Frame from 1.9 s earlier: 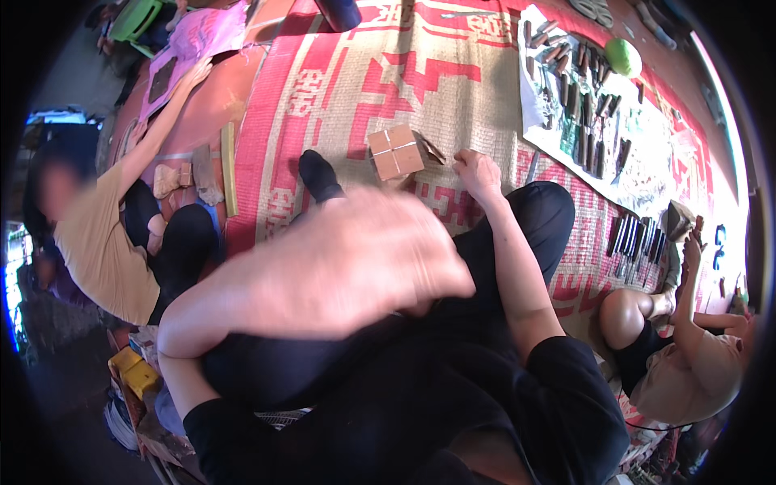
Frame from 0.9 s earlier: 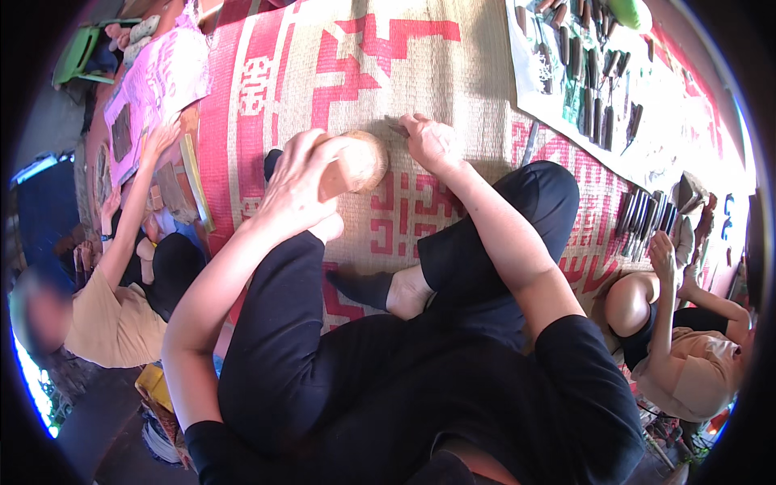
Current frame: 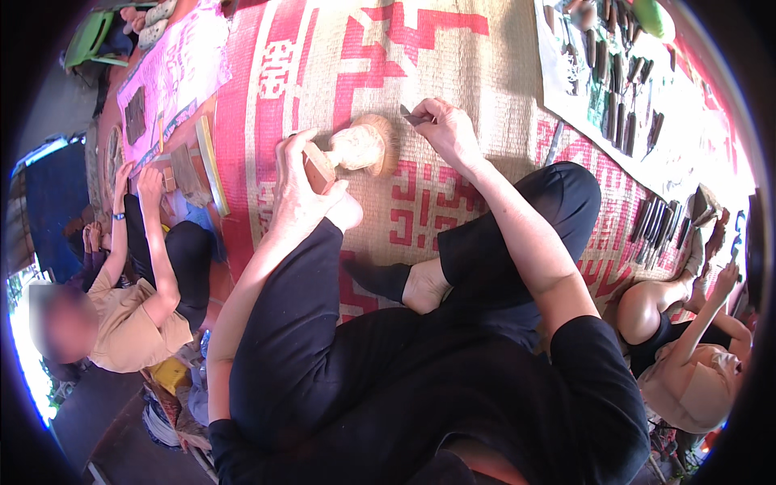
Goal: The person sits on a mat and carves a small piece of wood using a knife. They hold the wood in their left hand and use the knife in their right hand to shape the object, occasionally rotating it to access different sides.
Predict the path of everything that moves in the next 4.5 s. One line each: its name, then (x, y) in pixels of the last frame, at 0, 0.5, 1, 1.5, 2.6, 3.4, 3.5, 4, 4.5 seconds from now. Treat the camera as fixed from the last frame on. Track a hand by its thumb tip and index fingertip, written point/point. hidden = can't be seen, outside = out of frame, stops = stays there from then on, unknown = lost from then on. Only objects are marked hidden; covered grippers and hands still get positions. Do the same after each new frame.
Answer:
small folded piece of sandpaper: (412, 116) (357, 124) (372, 125) (349, 150) (363, 125) (379, 129) (367, 143) (378, 129) (371, 132)
left hand: (341, 184)/(314, 132) (340, 191)/(312, 139) (338, 189)/(320, 137) (336, 189)/(319, 140) (338, 186)/(331, 137) stops
right hand: (421, 125)/(417, 117) (372, 141)/(367, 129) (386, 142)/(372, 125) (371, 167)/(357, 153) (377, 147)/(370, 129) (389, 130)/(380, 125) (385, 159)/(374, 144) (390, 140)/(378, 126) (389, 150)/(379, 140)

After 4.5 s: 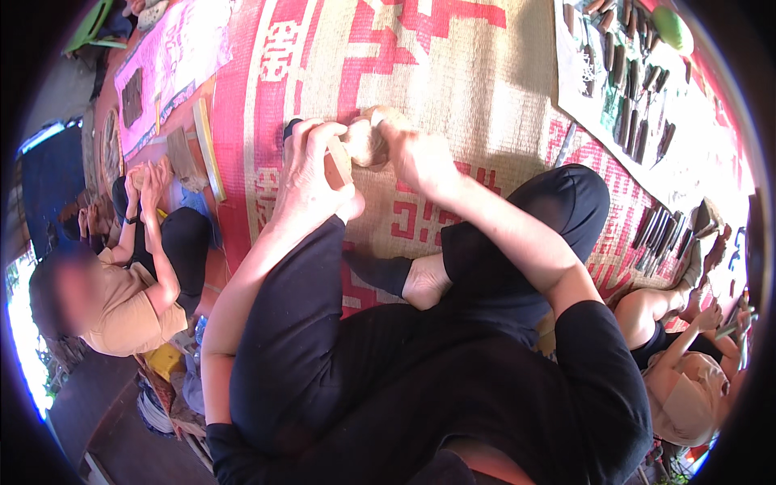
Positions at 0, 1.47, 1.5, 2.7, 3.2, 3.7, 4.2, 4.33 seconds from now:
small folded piece of sandpaper: (377, 119) (371, 124) (367, 135) (367, 133) (373, 114) (380, 122) (399, 113) (372, 119)
left hand: (341, 176)/(339, 125) (332, 175)/(317, 127) (330, 174)/(315, 127) stops
right hand: (395, 139)/(385, 127) (391, 152)/(384, 127) (388, 156)/(382, 130) (377, 163)/(384, 140) (379, 151)/(387, 122) (388, 140)/(384, 119) (406, 112)/(401, 109) (389, 126)/(387, 117)

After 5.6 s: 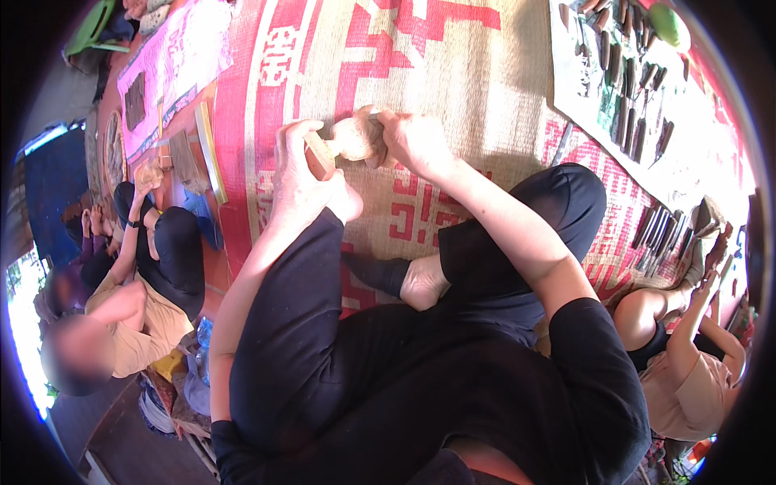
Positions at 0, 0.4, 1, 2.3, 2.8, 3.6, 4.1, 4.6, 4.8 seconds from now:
small folded piece of sandpaper: (375, 118) (372, 120) (370, 120) (372, 127) (363, 138) (372, 117) (364, 131) (368, 127) (377, 122)
left hand: (334, 174)/(315, 126) (335, 174)/(317, 127) (334, 175)/(314, 128) (331, 177)/(312, 130) (330, 172)/(310, 127) (331, 175)/(315, 128) (334, 172)/(325, 125) (337, 179)/(332, 132) (339, 182)/(341, 136)
right hand: (383, 135)/(387, 131) (378, 147)/(382, 138) (376, 146)/(380, 131) (387, 155)/(377, 136) (379, 162)/(371, 141) (379, 143)/(377, 118) (376, 152)/(372, 135) (382, 146)/(375, 136) (388, 136)/(383, 127)

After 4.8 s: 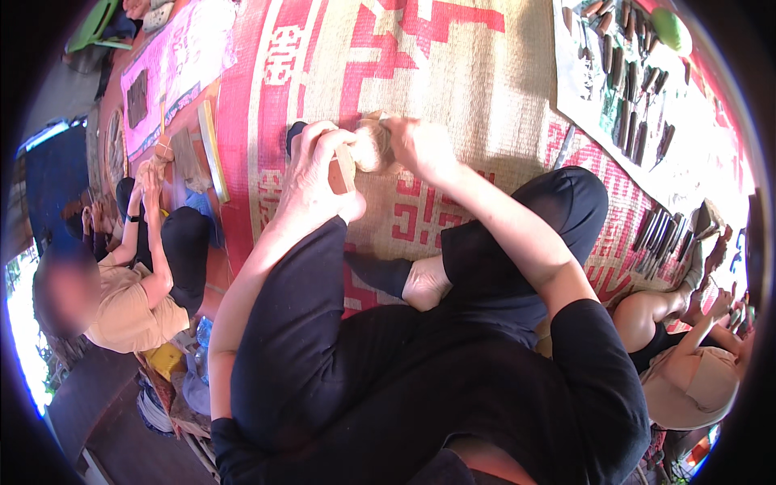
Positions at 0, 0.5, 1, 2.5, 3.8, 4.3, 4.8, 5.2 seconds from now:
small folded piece of sandpaper: (383, 121) (357, 126) (359, 121) (354, 124) (369, 121) (353, 126) (363, 123) (367, 124)
right hand: (394, 136)/(389, 127) (375, 145)/(361, 126) (376, 148)/(369, 125) (381, 139)/(366, 124) (392, 132)/(377, 121) (372, 148)/(361, 129) (387, 145)/(369, 127) (388, 143)/(371, 127)

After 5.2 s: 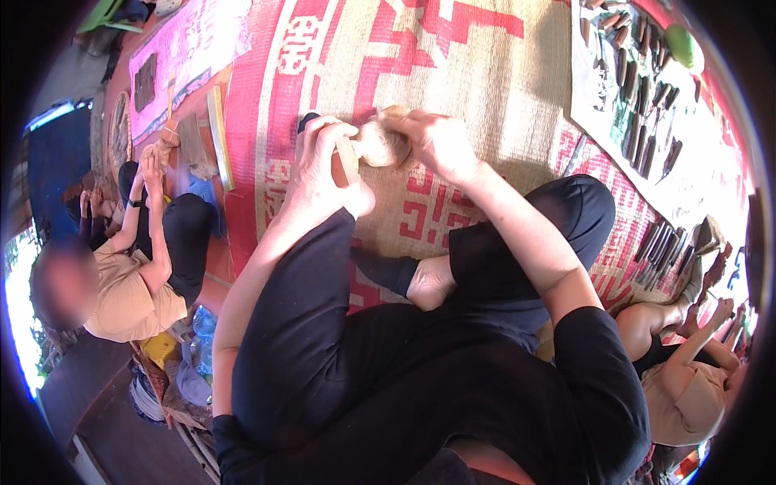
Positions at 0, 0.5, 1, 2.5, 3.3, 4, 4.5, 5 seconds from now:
carved wooden figure with square base: (373, 145) (377, 146) (367, 149) (373, 155) (388, 163) (381, 158) (382, 150) (377, 148)
small folded piece of sandpaper: (381, 120) (386, 118) (372, 122) (397, 123) (413, 123) (408, 121) stops
left hand: (352, 176)/(351, 130) (351, 174)/(351, 128) (350, 176)/(349, 131) (351, 186)/(342, 144) (364, 197)/(368, 153) (359, 179)/(349, 133) (358, 155)/(351, 127) (349, 149)/(338, 122)
right hand: (401, 140)/(385, 123) (410, 132)/(391, 120) (395, 141)/(381, 126) (409, 125)/(418, 121) (420, 127)/(425, 122) (416, 125)/(412, 118) (415, 119)/(415, 115) (415, 118)/(412, 115)

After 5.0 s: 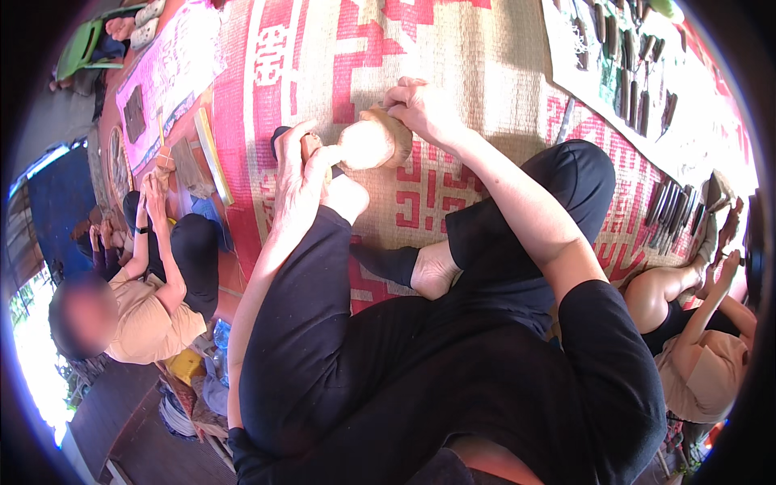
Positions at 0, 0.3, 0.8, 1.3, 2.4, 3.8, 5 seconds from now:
carved wooden figure with square base: (361, 143) (360, 144) (349, 148) (351, 147) (362, 135) (334, 155) (334, 155)
small folded piece of sandpaper: (387, 110) (368, 117) (348, 138) (339, 130) (374, 187) hidden hidden
left hand: (327, 149)/(314, 125) (333, 151)/(315, 120) (331, 146)/(319, 112) (327, 143)/(316, 114) (324, 137)/(309, 110) (589, 447)/(593, 451) (598, 423)/(595, 440)
right hand: (394, 108)/(391, 105) (372, 120)/(369, 112) (370, 156)/(353, 140) (366, 144)/(350, 133) (389, 192)/(376, 187) (444, 140)/(441, 133) (461, 143)/(458, 132)

